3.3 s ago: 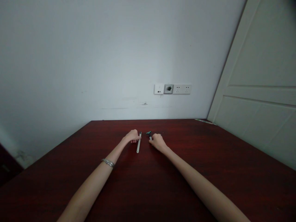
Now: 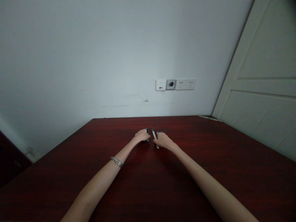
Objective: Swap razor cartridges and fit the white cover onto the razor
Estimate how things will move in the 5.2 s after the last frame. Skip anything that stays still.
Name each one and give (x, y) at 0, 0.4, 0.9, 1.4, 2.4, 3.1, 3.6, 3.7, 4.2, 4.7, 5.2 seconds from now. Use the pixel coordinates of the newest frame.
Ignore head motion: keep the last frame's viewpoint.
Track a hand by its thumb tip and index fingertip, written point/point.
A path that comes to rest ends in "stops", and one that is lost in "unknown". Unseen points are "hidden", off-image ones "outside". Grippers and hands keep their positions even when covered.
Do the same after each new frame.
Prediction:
black and silver razor handle: (148, 138) (146, 137) (146, 138) (145, 138) (145, 139) (145, 139) (145, 138) (145, 138) (147, 132) (157, 128) (158, 128)
small dark razor cartridge: (147, 129) (146, 130) (145, 131) (144, 131) (143, 131) (143, 131) (144, 131) (144, 131) (147, 125) (158, 118) (159, 117)
left hand: (150, 137)/(147, 136) (147, 138)/(144, 136) (148, 138)/(145, 138) (147, 138)/(143, 141) (131, 131)/(125, 128) (134, 128)/(130, 127) (147, 138)/(142, 141) (147, 139)/(143, 141) (149, 133)/(146, 138) (159, 128)/(156, 134) (154, 129)/(154, 133)
right hand: (154, 141)/(156, 142) (152, 142)/(155, 143) (156, 133)/(161, 136) (159, 137)/(159, 130) (172, 132)/(170, 129) (173, 133)/(170, 130) (174, 134)/(170, 130) (174, 134)/(170, 130) (173, 130)/(170, 126) (162, 125)/(158, 126) (158, 124)/(155, 125)

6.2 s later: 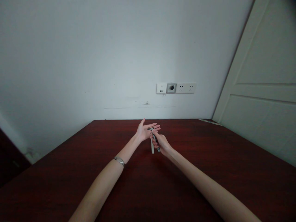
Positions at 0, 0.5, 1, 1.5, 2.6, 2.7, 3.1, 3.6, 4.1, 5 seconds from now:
black and silver razor handle: (155, 139) (154, 141) (154, 141) (154, 141) (159, 138) (159, 138) (159, 139) (158, 134) (156, 129) (150, 128)
small dark razor cartridge: (150, 129) (151, 130) (150, 130) (151, 131) hidden hidden hidden (139, 137) stops
left hand: (146, 119)/(157, 124) (146, 121)/(157, 125) (147, 122)/(157, 124) (147, 122)/(157, 125) (139, 126)/(142, 132) (141, 126)/(143, 133) (141, 125)/(144, 132) (137, 120)/(139, 122) (149, 135)/(152, 131) (153, 133)/(153, 133)
right hand: (152, 130)/(151, 137) (152, 131)/(151, 139) (150, 132)/(151, 140) (151, 132)/(151, 140) (157, 129)/(155, 136) (157, 129)/(155, 136) (157, 130)/(155, 137) (158, 130)/(154, 130) (154, 127)/(155, 126) (157, 132)/(156, 130)

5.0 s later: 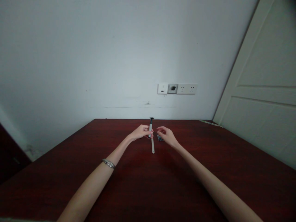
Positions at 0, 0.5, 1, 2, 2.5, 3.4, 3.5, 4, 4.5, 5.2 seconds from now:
white toothbrush with dark bristles: (153, 143) (152, 142) (154, 139) (162, 123) (161, 123) (166, 117) (160, 120) (154, 120) (153, 122) (158, 125)
right hand: (157, 132)/(157, 130) (151, 142)/(152, 138) (155, 140)/(152, 137) (173, 127)/(164, 122) (172, 128)/(163, 122) (172, 126)/(167, 118) (166, 127)/(162, 120) (162, 128)/(157, 121) (160, 131)/(156, 123) (161, 134)/(158, 125)

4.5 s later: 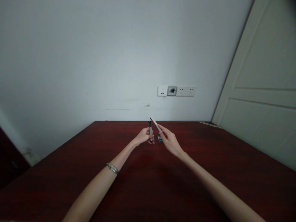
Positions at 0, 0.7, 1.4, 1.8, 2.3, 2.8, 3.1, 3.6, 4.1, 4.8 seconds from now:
white toothbrush with dark bristles: (158, 126) (159, 129) (158, 130) (158, 127) (157, 130) (155, 131) (157, 126) (152, 122) (157, 127) (163, 124)
left hand: (155, 136)/(153, 134) (154, 136)/(152, 134) (153, 135)/(152, 133) (154, 135)/(152, 133) (154, 135)/(153, 132) (154, 133)/(153, 131) (154, 134)/(152, 132) (150, 133)/(149, 130) stops
right hand: (161, 133)/(157, 125) (162, 136)/(159, 127) (161, 136)/(158, 127) (161, 134)/(158, 125) (160, 137)/(157, 127) (158, 138)/(154, 128) (159, 132)/(157, 123) (158, 126)/(153, 120) (162, 128)/(161, 128) (166, 125)/(166, 125)

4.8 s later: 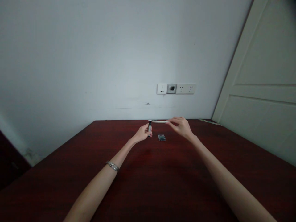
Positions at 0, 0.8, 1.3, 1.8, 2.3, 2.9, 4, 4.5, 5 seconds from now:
white toothbrush with dark bristles: (163, 122) (161, 123) (160, 124) (160, 123) (159, 124) (163, 123) (155, 126) (155, 125) (159, 132)
right hand: (167, 123)/(166, 123) (164, 124)/(163, 124) (163, 124)/(162, 124) (162, 124)/(162, 124) (161, 125)/(161, 124) (165, 124)/(164, 124) (157, 129)/(155, 122) (159, 129)/(155, 123) (164, 134)/(159, 131)

